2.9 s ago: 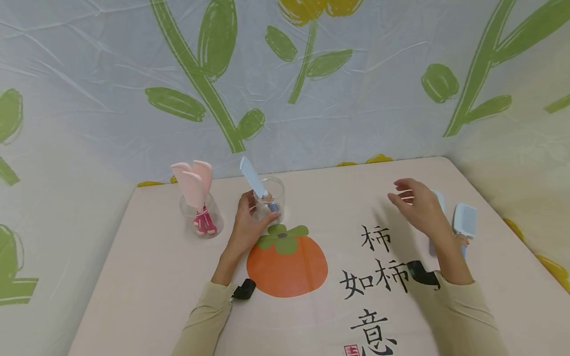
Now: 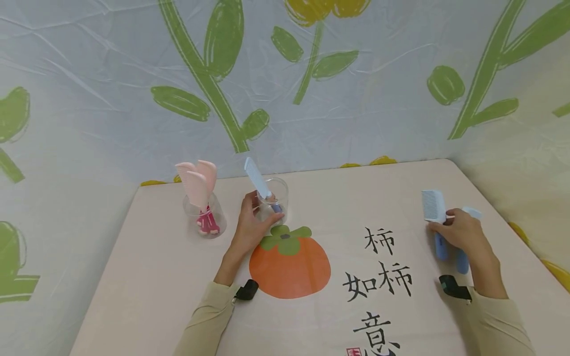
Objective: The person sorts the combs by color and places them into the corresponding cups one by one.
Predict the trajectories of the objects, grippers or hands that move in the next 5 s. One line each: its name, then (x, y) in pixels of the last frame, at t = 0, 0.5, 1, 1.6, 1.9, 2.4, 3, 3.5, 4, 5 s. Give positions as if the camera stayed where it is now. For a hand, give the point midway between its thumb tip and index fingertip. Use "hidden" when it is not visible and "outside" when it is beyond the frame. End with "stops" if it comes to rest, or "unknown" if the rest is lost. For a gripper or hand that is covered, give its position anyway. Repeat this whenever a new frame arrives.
light blue comb with bear handle: (436, 221) (432, 219) (427, 212) (418, 200) (413, 198) (409, 192) (389, 184) (371, 177) (356, 172) (332, 157)
right hand: (453, 222) (447, 217) (441, 206) (430, 197) (427, 195) (423, 189) (404, 180) (384, 174) (368, 171) (345, 157)

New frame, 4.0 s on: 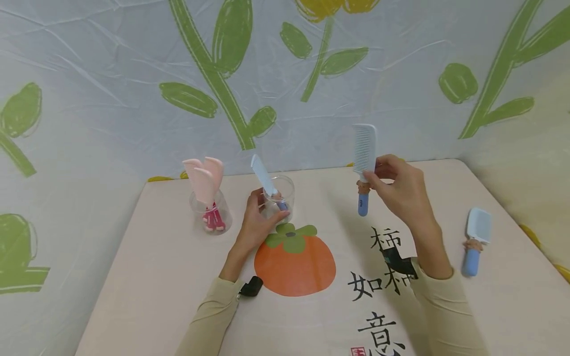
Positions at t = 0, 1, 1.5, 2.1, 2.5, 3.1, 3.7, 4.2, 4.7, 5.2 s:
light blue comb with bear handle: (364, 171) (340, 156) (329, 148) (309, 147) (295, 154) (279, 174) (277, 175) (279, 180) stops
right hand: (376, 171) (353, 156) (339, 150) (320, 152) (307, 158) (294, 173) (293, 176) (293, 179) (296, 177) (308, 175)

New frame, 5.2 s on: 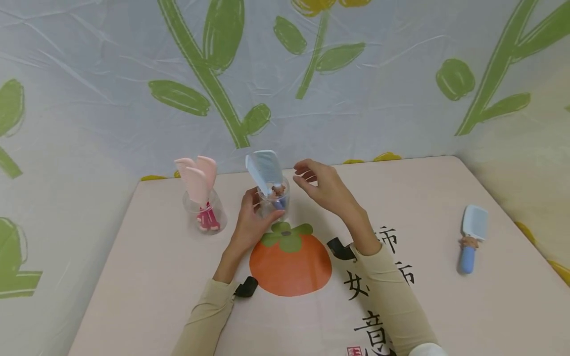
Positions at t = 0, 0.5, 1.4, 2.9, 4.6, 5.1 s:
right hand: (303, 175) (330, 170) (362, 164) (407, 183) (482, 220) (484, 230)

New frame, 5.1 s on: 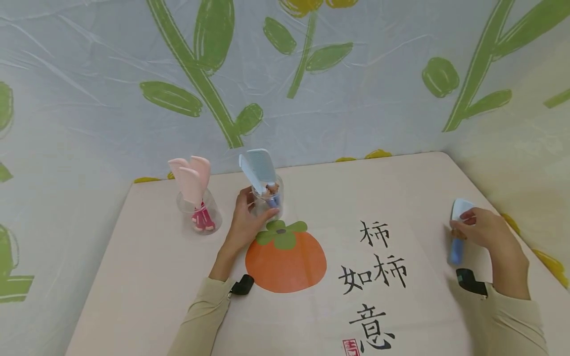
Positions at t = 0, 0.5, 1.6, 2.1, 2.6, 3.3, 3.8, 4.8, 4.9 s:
light blue comb with bear handle: (460, 229) (460, 229) hidden (459, 213) (455, 198) (449, 184) (435, 180) (382, 191) (378, 190)

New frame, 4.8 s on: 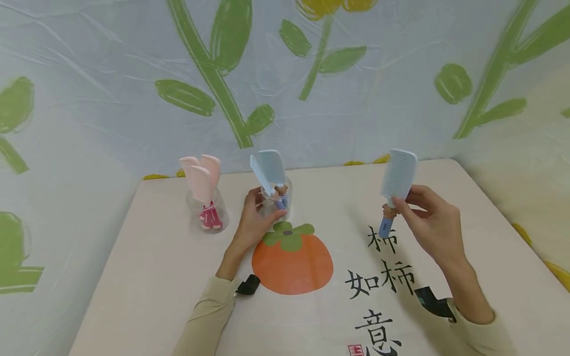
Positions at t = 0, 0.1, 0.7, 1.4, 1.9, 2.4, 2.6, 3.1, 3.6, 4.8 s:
light blue comb with bear handle: (394, 195) (390, 194) (368, 184) (350, 170) (335, 159) (319, 150) (311, 150) (292, 158) (278, 177) (275, 183)
right hand: (407, 195) (402, 196) (382, 186) (364, 172) (349, 160) (332, 154) (323, 153) (303, 158) (292, 175) (290, 188)

